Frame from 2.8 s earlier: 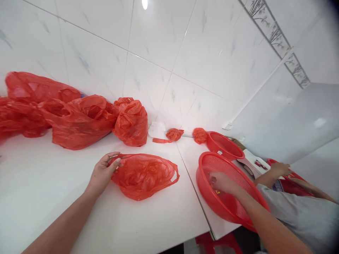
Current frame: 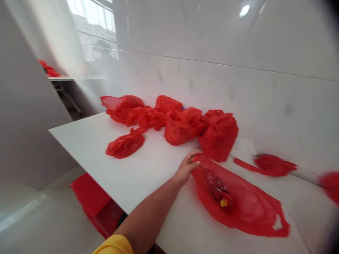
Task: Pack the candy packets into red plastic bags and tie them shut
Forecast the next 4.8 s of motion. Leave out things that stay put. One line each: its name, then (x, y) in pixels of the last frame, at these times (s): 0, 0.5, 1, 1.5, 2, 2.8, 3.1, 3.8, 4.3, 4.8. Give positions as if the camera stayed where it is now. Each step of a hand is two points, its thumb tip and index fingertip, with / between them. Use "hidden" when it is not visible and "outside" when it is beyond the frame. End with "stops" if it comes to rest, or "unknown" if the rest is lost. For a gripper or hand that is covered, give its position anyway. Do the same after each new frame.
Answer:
red plastic bag: (236, 199) (227, 194) (227, 193) (228, 193) (238, 184) (228, 185) (233, 176) (225, 185) (222, 187) (224, 189)
left hand: (200, 163)/(198, 153) (200, 161)/(200, 153) (201, 162)/(202, 154) (205, 165)/(204, 152) (236, 130)/(237, 121) (220, 174)/(217, 164) (216, 155)/(217, 154) (210, 159)/(214, 161) (211, 162)/(215, 166) (211, 163)/(215, 167)

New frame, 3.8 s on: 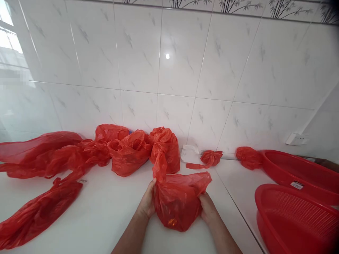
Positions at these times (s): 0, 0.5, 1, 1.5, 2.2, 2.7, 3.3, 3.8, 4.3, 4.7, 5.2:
red plastic bag: (178, 199) (179, 202) (179, 204) (179, 207) (182, 212) (180, 223) (181, 227) (180, 234) (183, 232) stops
left hand: (160, 179)/(164, 179) (164, 181)/(169, 183) (164, 182)/(170, 184) (166, 186)/(169, 190) (165, 186)/(163, 194) (166, 189)/(167, 192) (171, 190)/(169, 185) (181, 200)/(180, 196) (180, 196)/(181, 194) (183, 200)/(185, 201) (181, 201)/(184, 203)
right hand: (193, 189)/(190, 188) (194, 186)/(193, 188) (197, 188)/(192, 184) (193, 189)/(193, 190) (196, 187)/(192, 191) (184, 197)/(185, 201) (184, 193)/(178, 199) (173, 205)/(172, 194) (182, 193)/(180, 198) (194, 189)/(187, 197) (186, 202)/(184, 194)

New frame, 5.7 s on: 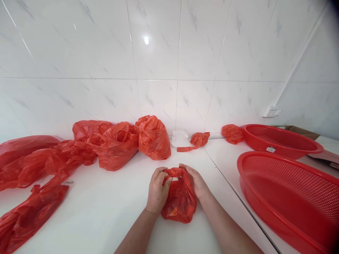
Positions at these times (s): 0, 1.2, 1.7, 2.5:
red plastic bag: (180, 198) (178, 192) (151, 196) (46, 224)
left hand: (170, 178)/(171, 181) (180, 190)/(177, 174) (142, 199)/(144, 192) (76, 221)/(76, 207)
right hand: (184, 169)/(180, 166) (173, 183)/(169, 176) (180, 174)/(178, 170) (178, 174)/(177, 173)

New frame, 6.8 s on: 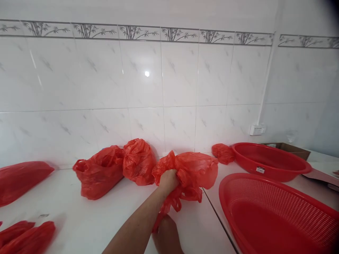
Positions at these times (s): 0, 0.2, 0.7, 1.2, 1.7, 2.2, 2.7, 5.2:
bunch of crumpled red plastic bags: (175, 180) (174, 169) (169, 172) (168, 169) (173, 170) (165, 179) stops
red plastic bag: (199, 168) (195, 161) (198, 163) (199, 166) (207, 168) (214, 180) (139, 198) hidden
left hand: (179, 176)/(180, 177) (174, 171)/(175, 167) (171, 176)/(172, 170) (166, 174)/(167, 163) (171, 177)/(173, 167) (147, 212)/(150, 207) (124, 202)/(126, 202) (133, 223)/(133, 221)
right hand: (156, 219)/(151, 225) (159, 217)/(154, 217) (187, 184)/(191, 174) (196, 181)/(203, 173) (200, 178)/(199, 178) (182, 187)/(185, 178) (144, 225)/(145, 214) unknown

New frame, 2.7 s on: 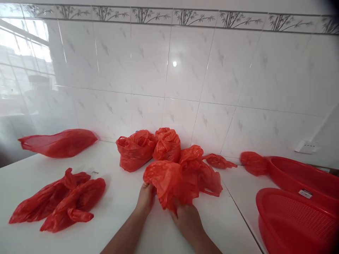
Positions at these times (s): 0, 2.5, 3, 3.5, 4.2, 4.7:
red plastic bag: (169, 182) hidden (172, 198) (178, 199) (178, 204) (178, 209)
left hand: (158, 182)/(159, 182) (177, 202)/(180, 201) unknown

